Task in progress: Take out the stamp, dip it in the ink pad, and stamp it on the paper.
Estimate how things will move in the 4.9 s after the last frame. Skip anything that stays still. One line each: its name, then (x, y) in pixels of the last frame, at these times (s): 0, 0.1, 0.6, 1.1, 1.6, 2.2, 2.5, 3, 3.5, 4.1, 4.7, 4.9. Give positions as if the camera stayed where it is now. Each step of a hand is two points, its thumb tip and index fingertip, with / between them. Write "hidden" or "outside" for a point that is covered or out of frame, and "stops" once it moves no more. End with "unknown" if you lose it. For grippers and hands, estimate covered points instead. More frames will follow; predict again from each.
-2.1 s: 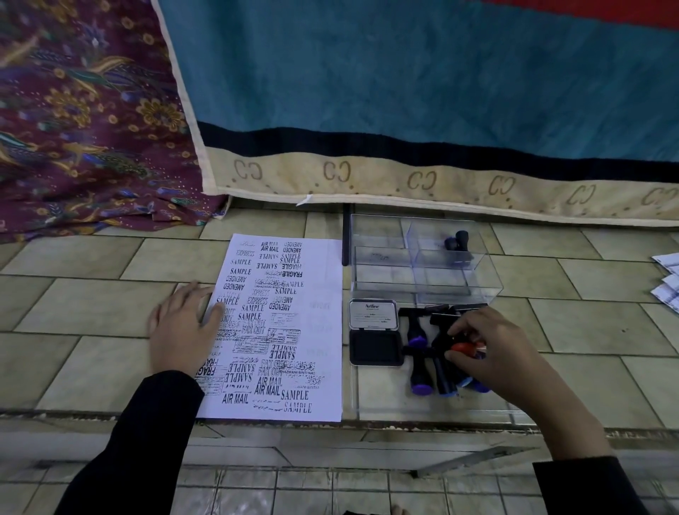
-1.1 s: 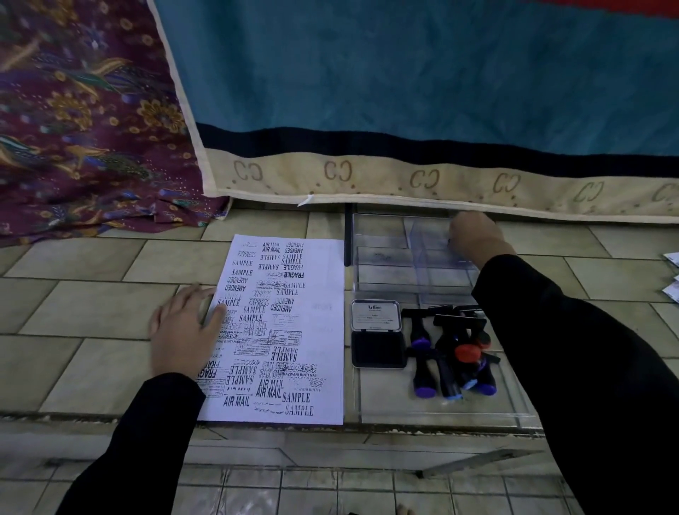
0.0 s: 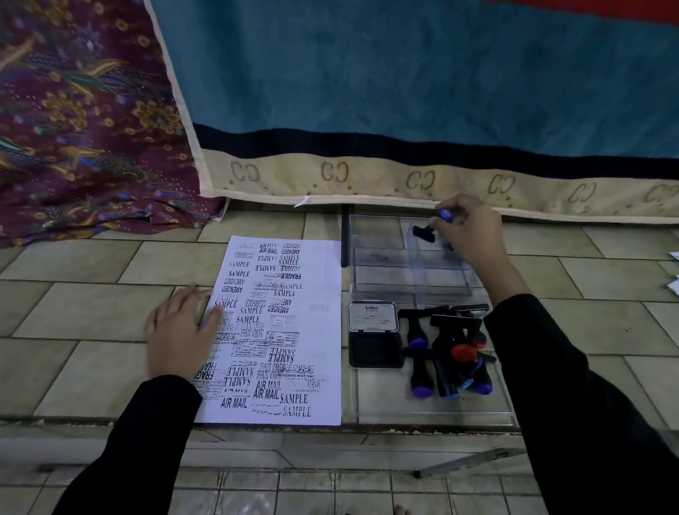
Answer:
black stamp with dark blue cap: (434, 225) (413, 240) (380, 317) (378, 333) (326, 339) (306, 351) (306, 351) (381, 326) (382, 340) (340, 332) (310, 335) (310, 340)
right hand: (434, 221)/(438, 211) (412, 235)/(417, 221) (375, 321)/(373, 307) (371, 338)/(370, 326) (318, 342)/(318, 323) (299, 352)/(298, 340) (300, 352)/(298, 337) (373, 330)/(371, 316) (372, 346)/(376, 338) (332, 336)/(333, 321) (301, 337)/(299, 321) (300, 341)/(298, 326)

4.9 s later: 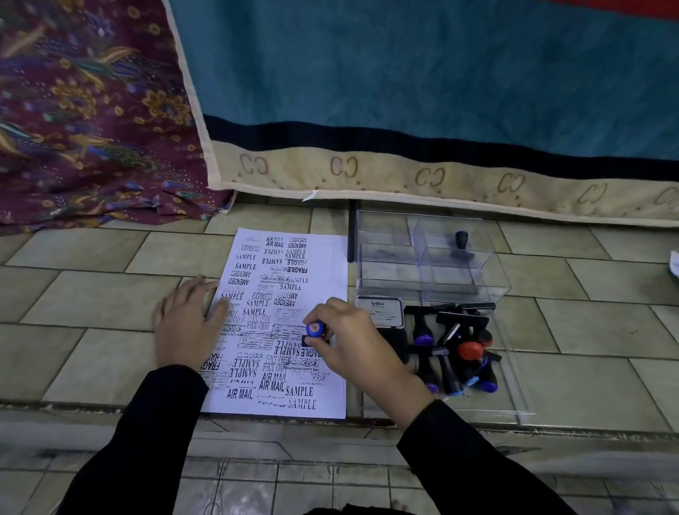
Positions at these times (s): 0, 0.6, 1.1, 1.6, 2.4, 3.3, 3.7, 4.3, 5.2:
black stamp with dark blue cap: (315, 333) (316, 335) (429, 316) (438, 355) stops
black stamp with light blue cap: (462, 245) (462, 245) (462, 245) (462, 245) (460, 243) (450, 234) (388, 271) (386, 330) (335, 302)
right hand: (306, 334)/(305, 319) (310, 336)/(306, 321) (430, 317)/(423, 307) (438, 357)/(429, 348) (465, 231)/(463, 222) (449, 221)/(453, 217) (382, 272)/(382, 258) (377, 334)/(380, 323) (334, 299)/(333, 287)

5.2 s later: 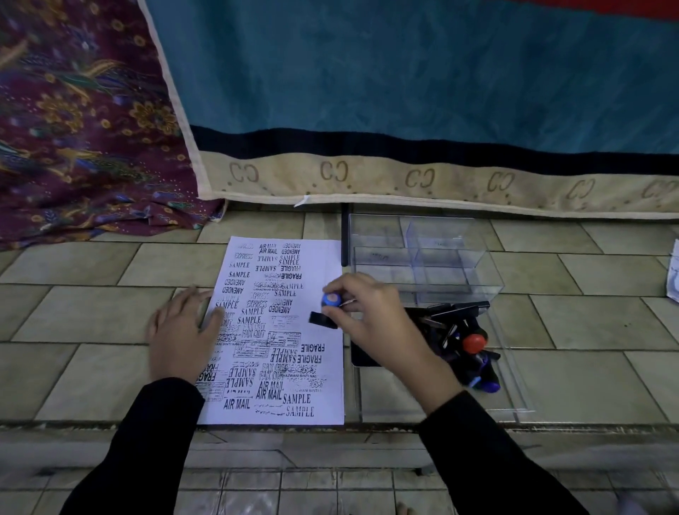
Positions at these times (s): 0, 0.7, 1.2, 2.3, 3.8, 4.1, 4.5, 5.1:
black stamp with light blue cap: (328, 308) (310, 327) (341, 304) (378, 331) (312, 316) (322, 312) (437, 297) (449, 332)
right hand: (328, 305)/(326, 292) (309, 325)/(306, 319) (340, 302)/(337, 290) (375, 335)/(378, 330) (311, 315)/(311, 313) (323, 314)/(320, 291) (444, 307)/(435, 293) (450, 341)/(444, 325)

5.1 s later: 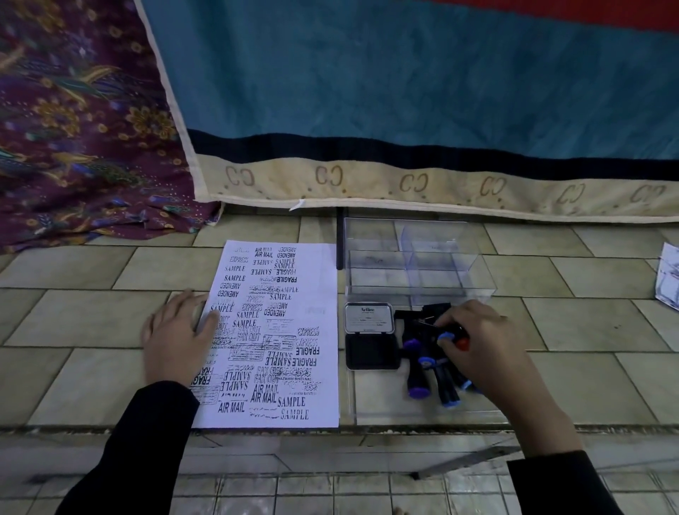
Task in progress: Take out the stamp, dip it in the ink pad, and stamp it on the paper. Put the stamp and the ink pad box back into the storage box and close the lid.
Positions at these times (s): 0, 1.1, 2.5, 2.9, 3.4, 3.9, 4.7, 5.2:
Artline ink pad box: (371, 339) (366, 339) (374, 355) (371, 357) (370, 357) (369, 356) (377, 256) (376, 278)
left hand: (213, 315)/(205, 300) (216, 324)/(215, 304) (364, 385)/(351, 323) (365, 391)/(357, 334) (338, 334)/(343, 314) (324, 325)/(333, 310) (335, 345)/(343, 333) (334, 344)/(341, 337)
right hand: (443, 344)/(438, 328) (387, 308)/(385, 307) (386, 332)/(384, 333) (384, 362)/(371, 346) (382, 364)/(374, 348) (381, 366)/(367, 344) (383, 270)/(379, 253) (383, 289)/(379, 275)

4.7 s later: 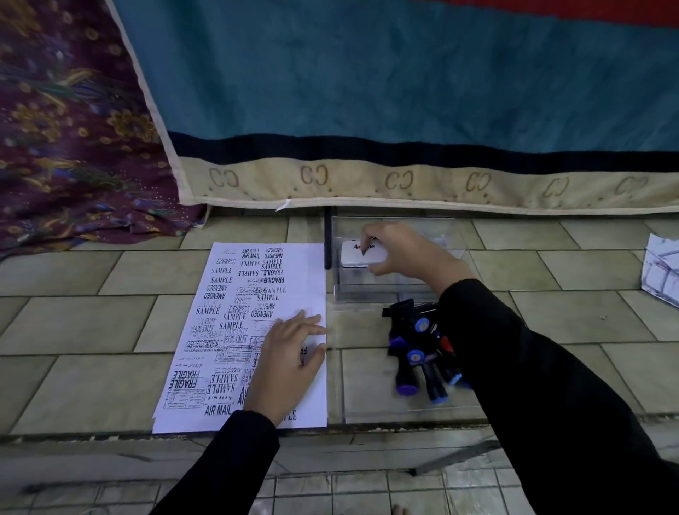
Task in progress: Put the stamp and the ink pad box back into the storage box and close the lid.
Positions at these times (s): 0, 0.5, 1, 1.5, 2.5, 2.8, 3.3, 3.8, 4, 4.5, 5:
black stamp with dark blue cap: (416, 357) (416, 357) (416, 357) (416, 357) (408, 340) (359, 252) (355, 227) hidden hidden hidden (347, 249)
black stamp with light blue cap: (422, 325) (422, 325) (422, 325) (422, 325) (420, 303) (423, 244) (382, 230) (376, 237) (373, 240) (377, 248) (383, 250)
Artline ink pad box: (363, 254) (363, 276) stops
left hand: (323, 344)/(330, 333) (322, 344)/(329, 337) (325, 346)/(330, 335) (318, 338)/(322, 312) (416, 348)/(404, 331) (367, 251)/(358, 237) (360, 211)/(353, 211) (342, 231)/(339, 225) (336, 234)/(339, 232) (356, 227)/(358, 217) (353, 323)/(394, 312)
right hand: (370, 268)/(366, 251) (370, 287)/(367, 273) (374, 297)/(372, 276) (382, 266)/(381, 264) (419, 305)/(425, 301) (427, 240)/(439, 224) (380, 218)/(384, 215) (381, 232)/(381, 225) (382, 235)/(382, 227) (387, 229)/(380, 218) (396, 342)/(414, 336)

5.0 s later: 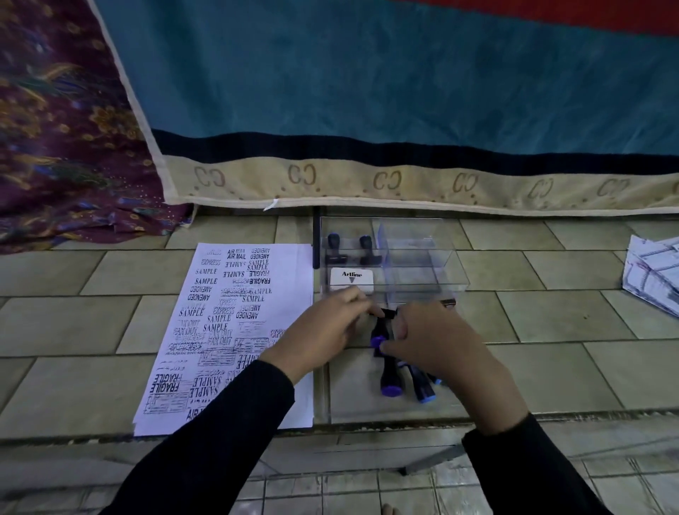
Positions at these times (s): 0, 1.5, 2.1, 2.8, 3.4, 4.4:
black stamp with purple cap: (380, 330) (336, 216) (345, 232) (346, 236) (351, 239) (351, 239)
black stamp with purple cap: (390, 374) (379, 225) (364, 234) (362, 237) stops
black stamp with red cap: (434, 342) (434, 342) (434, 342) (434, 342) (434, 342) (440, 327)
left hand: (340, 323)/(381, 312) (332, 212)/(339, 202) (340, 220)/(342, 219) (345, 229)/(338, 227) (392, 302)/(395, 288) (414, 398)/(427, 390)
right hand: (382, 341)/(400, 335) (375, 219)/(386, 214) (360, 225)/(366, 219) (377, 228)/(370, 223) (430, 284)/(428, 273) (420, 333)/(439, 316)

